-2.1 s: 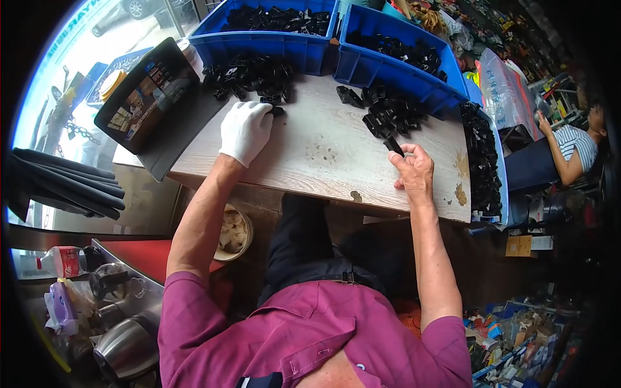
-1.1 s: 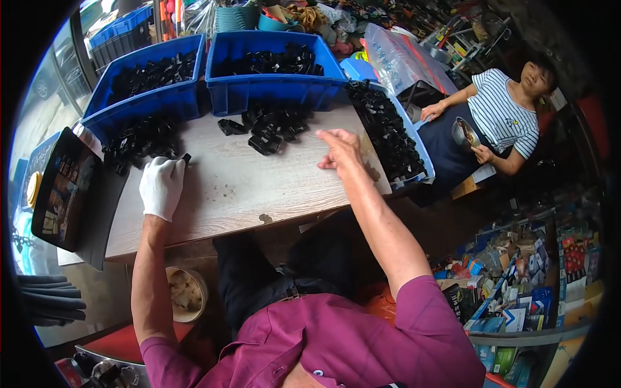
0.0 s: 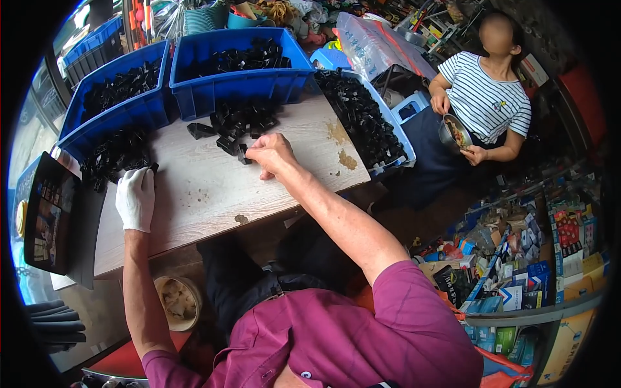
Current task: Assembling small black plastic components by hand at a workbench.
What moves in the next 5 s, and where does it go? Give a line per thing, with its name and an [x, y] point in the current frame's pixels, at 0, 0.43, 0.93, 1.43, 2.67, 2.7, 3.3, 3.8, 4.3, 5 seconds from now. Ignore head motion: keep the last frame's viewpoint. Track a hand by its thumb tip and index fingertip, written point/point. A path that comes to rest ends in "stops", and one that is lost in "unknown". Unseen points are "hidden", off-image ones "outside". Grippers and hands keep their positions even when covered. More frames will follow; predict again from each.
small black plastic insert: [153, 168] [157, 167] [184, 168] [244, 166] hidden hidden [262, 162] [257, 156] hidden hidden
small black plastic housing: [244, 154] [239, 155] [241, 159] [252, 163] hidden hidden [264, 161] [261, 158] hidden hidden
left hand: [147, 172]/[146, 170] [154, 175]/[154, 164] [178, 176]/[179, 163] [231, 171]/[243, 160] [237, 167]/[231, 152] [229, 169]/[214, 157] [251, 173]/[257, 160] [224, 167]/[226, 150] [227, 168]/[228, 156] [162, 241]/[156, 235]
right hand: [248, 153]/[252, 154] [240, 159]/[256, 151] [243, 166]/[251, 158] [246, 171]/[246, 164] [141, 188]/[146, 187] [143, 189]/[147, 188] [263, 167]/[257, 160] [259, 163]/[264, 157] [316, 115]/[320, 118] [289, 137]/[292, 138]

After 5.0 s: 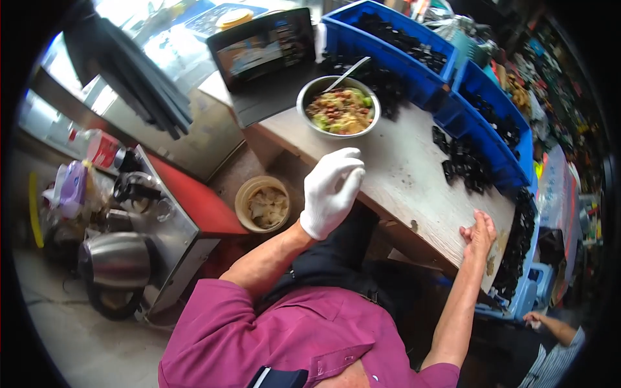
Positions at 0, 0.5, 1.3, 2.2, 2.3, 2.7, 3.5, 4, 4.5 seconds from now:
steel bowl of noodles with spoon: [339, 108] [339, 108] [339, 108] [339, 108] [339, 108] [339, 108] [343, 104] [317, 124] [188, 196]
glass teapot with black lid: [137, 191] [137, 191] [135, 171] [133, 178] stops
left hand: [359, 171]/[360, 163] [240, 184]/[235, 175] [141, 166]/[129, 161] [166, 201]/[156, 191] [163, 201]/[154, 192] [170, 188]/[164, 181] [316, 110]/[314, 113] [289, 138]/[283, 133] [172, 220]/[175, 217]
right hand: [478, 210]/[477, 212] [483, 210]/[483, 211] [486, 212]/[486, 210] [489, 216]/[489, 213] [488, 215]/[487, 212] [484, 215]/[483, 216] [481, 216]/[481, 217] [481, 217]/[481, 216] [488, 215]/[486, 213]

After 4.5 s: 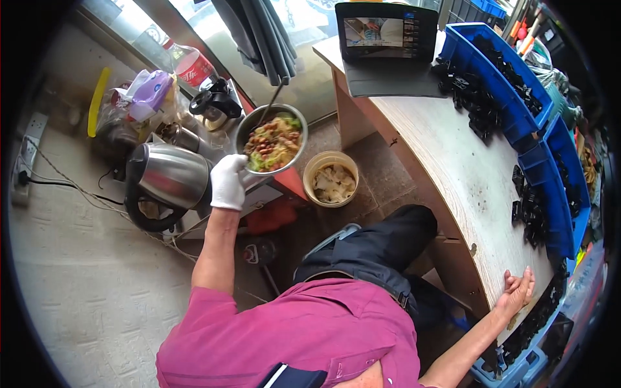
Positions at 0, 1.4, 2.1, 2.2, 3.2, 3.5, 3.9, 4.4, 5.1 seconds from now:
steel bowl of noodles with spoon: [271, 140] [242, 156] stops
small black plastic insert: hidden hidden [480, 147] [482, 155] [503, 219] [503, 220] [502, 223] [506, 223] hidden
small black plastic housing: hidden [510, 208] [510, 211] [509, 208] [503, 224] [505, 223] [502, 226] [506, 227] hidden
small black plastic insert: hidden hidden hidden [491, 140] [491, 140] [491, 140] [491, 140] [491, 152] [491, 169]
left hand: [242, 158]/[246, 157] [453, 138]/[466, 127] [474, 145]/[479, 142] [477, 152]/[481, 150] [499, 211]/[508, 215] [501, 214]/[509, 218] [492, 217]/[502, 218] [483, 144]/[490, 143] [486, 162]/[494, 161]
right hand: [528, 270]/[527, 268] [521, 261]/[520, 262] [507, 216]/[511, 220] [509, 215]/[510, 219] [499, 229]/[502, 217] [499, 231]/[502, 218] [496, 229]/[500, 219] [503, 229]/[505, 232] [526, 242]/[523, 251]

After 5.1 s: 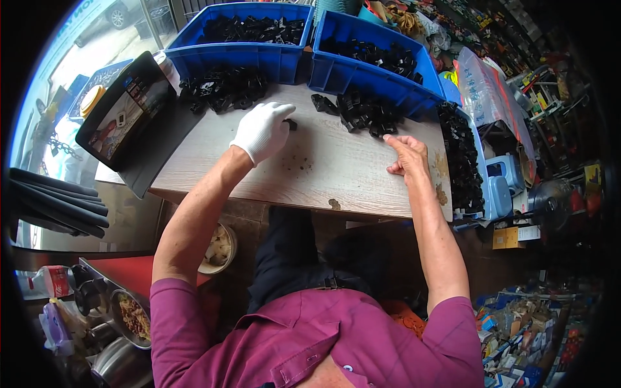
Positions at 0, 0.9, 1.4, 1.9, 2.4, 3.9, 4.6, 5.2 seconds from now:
small black plastic insert: [291, 124] [295, 149] [301, 146] [306, 143] [321, 150] [354, 160] [358, 160] [376, 146]
small black plastic housing: hidden hidden [376, 132] [369, 140] [368, 141] [359, 160] [361, 161] [379, 149]
left hand: [283, 122]/[290, 113] [295, 129]/[285, 133] [298, 145]/[294, 144] [302, 148]/[298, 146] [316, 154]/[317, 148] [343, 158]/[355, 153] [343, 167]/[354, 156] [257, 119]/[266, 108]
right hand: [386, 135]/[392, 142] [370, 133]/[378, 132] [372, 136]/[378, 137] [370, 149]/[377, 147] [365, 148]/[373, 145] [359, 168]/[354, 157] [357, 168]/[356, 159] [379, 152]/[384, 152]

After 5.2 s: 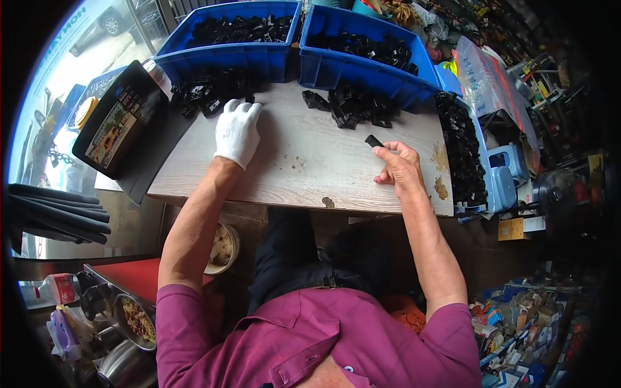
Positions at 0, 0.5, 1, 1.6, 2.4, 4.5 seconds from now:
small black plastic insert: hidden [266, 119] [270, 114] [275, 114] [278, 123] [386, 135]
small black plastic housing: hidden [384, 123] [381, 124] [378, 134] [357, 143] [390, 138]
left hand: [250, 119]/[258, 108] [252, 121]/[267, 108] [258, 117]/[268, 109] [268, 118]/[267, 114] [348, 153]/[351, 143] [284, 100]/[283, 99]
right hand: [375, 147]/[381, 147] [412, 132]/[417, 128] [380, 128]/[388, 120] [377, 132]/[382, 139] [352, 141]/[353, 155] [387, 143]/[394, 143]

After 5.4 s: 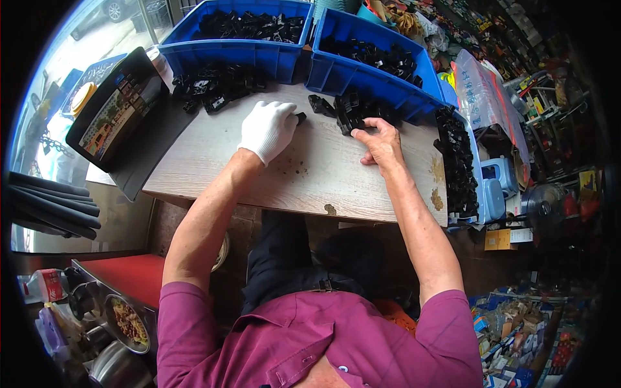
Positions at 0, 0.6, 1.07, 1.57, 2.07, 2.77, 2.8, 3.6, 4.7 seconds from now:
small black plastic insert: [300, 118] [317, 128] [351, 153] [357, 157] [360, 148] hidden hidden hidden hidden
small black plastic housing: [359, 127] [358, 150] [356, 154] [360, 158] [364, 151] hidden hidden hidden hidden
small black plastic insert: hidden hidden hidden hidden hidden [269, 118] [271, 119] [259, 113] [305, 137]
small black plastic housing: hidden hidden hidden hidden hidden hidden hidden [380, 145] [366, 141]
left hand: [292, 116]/[293, 107] [310, 131]/[315, 122] [341, 152]/[353, 146] [340, 166]/[352, 154] [230, 109]/[231, 94] [263, 122]/[271, 110] [265, 122]/[273, 111] [253, 106]/[251, 106] [298, 142]/[301, 131]
right hand: [352, 132]/[360, 123] [357, 156]/[364, 149] [353, 162]/[352, 150] [352, 164]/[351, 153] [365, 155]/[369, 154] [401, 124]/[409, 121] [399, 123]/[407, 119] [382, 142]/[387, 146] [367, 150]/[373, 140]

